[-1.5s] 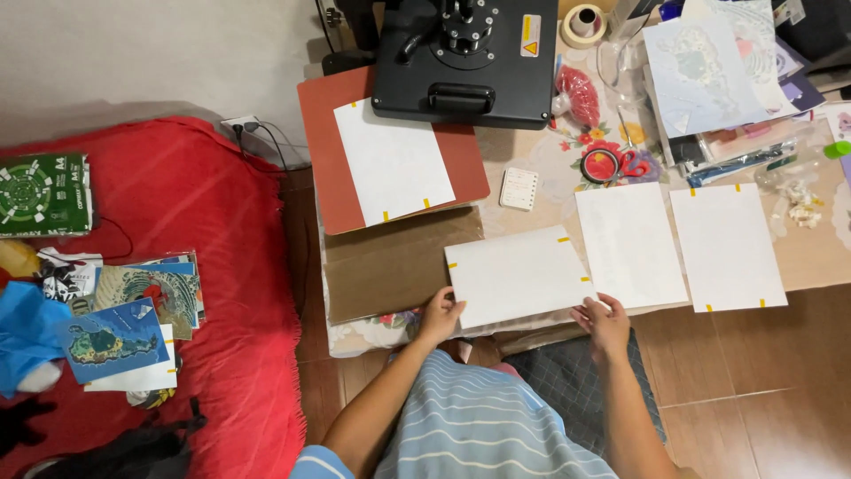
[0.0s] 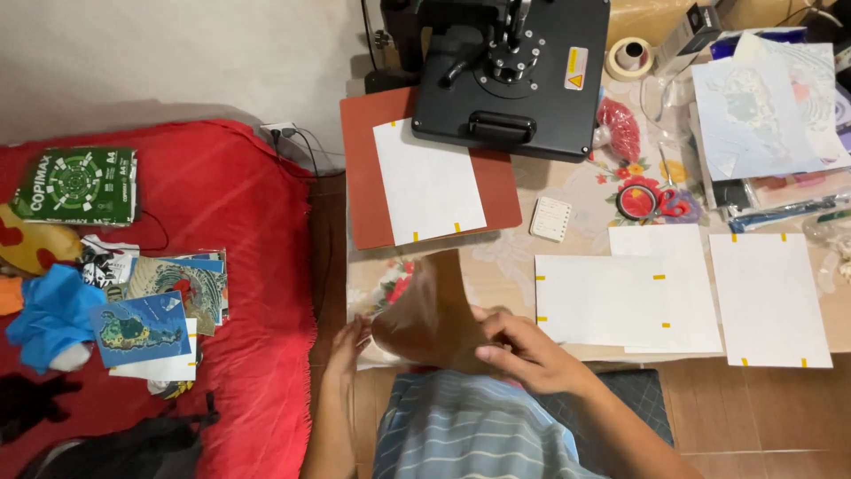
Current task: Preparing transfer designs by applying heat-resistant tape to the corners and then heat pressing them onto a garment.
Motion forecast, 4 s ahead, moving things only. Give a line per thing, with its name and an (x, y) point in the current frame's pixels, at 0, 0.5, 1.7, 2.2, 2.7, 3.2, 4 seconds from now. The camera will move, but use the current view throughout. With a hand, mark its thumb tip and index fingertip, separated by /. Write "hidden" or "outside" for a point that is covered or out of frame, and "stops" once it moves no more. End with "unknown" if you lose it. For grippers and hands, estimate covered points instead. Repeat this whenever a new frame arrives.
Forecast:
brown glossy Teflon sheet: (432, 319) (531, 323) (548, 335) (452, 261) (443, 201) (439, 181) (433, 181)
white transfer sheet with yellow tape: (428, 178) (434, 176) (428, 155) (428, 155) (428, 155) hidden hidden
left hand: (360, 312)/(368, 322) (421, 250)/(418, 232) (424, 303)/(430, 290) (375, 227)/(361, 201) (367, 177)/(362, 163) (362, 146)/(358, 135) (356, 148)/(346, 141)
right hand: (482, 347)/(489, 347) (604, 352)/(609, 350) (657, 375)/(630, 359) (537, 237)/(538, 237) (533, 205)/(537, 206) (524, 217)/(532, 212) (525, 202)/(531, 197)

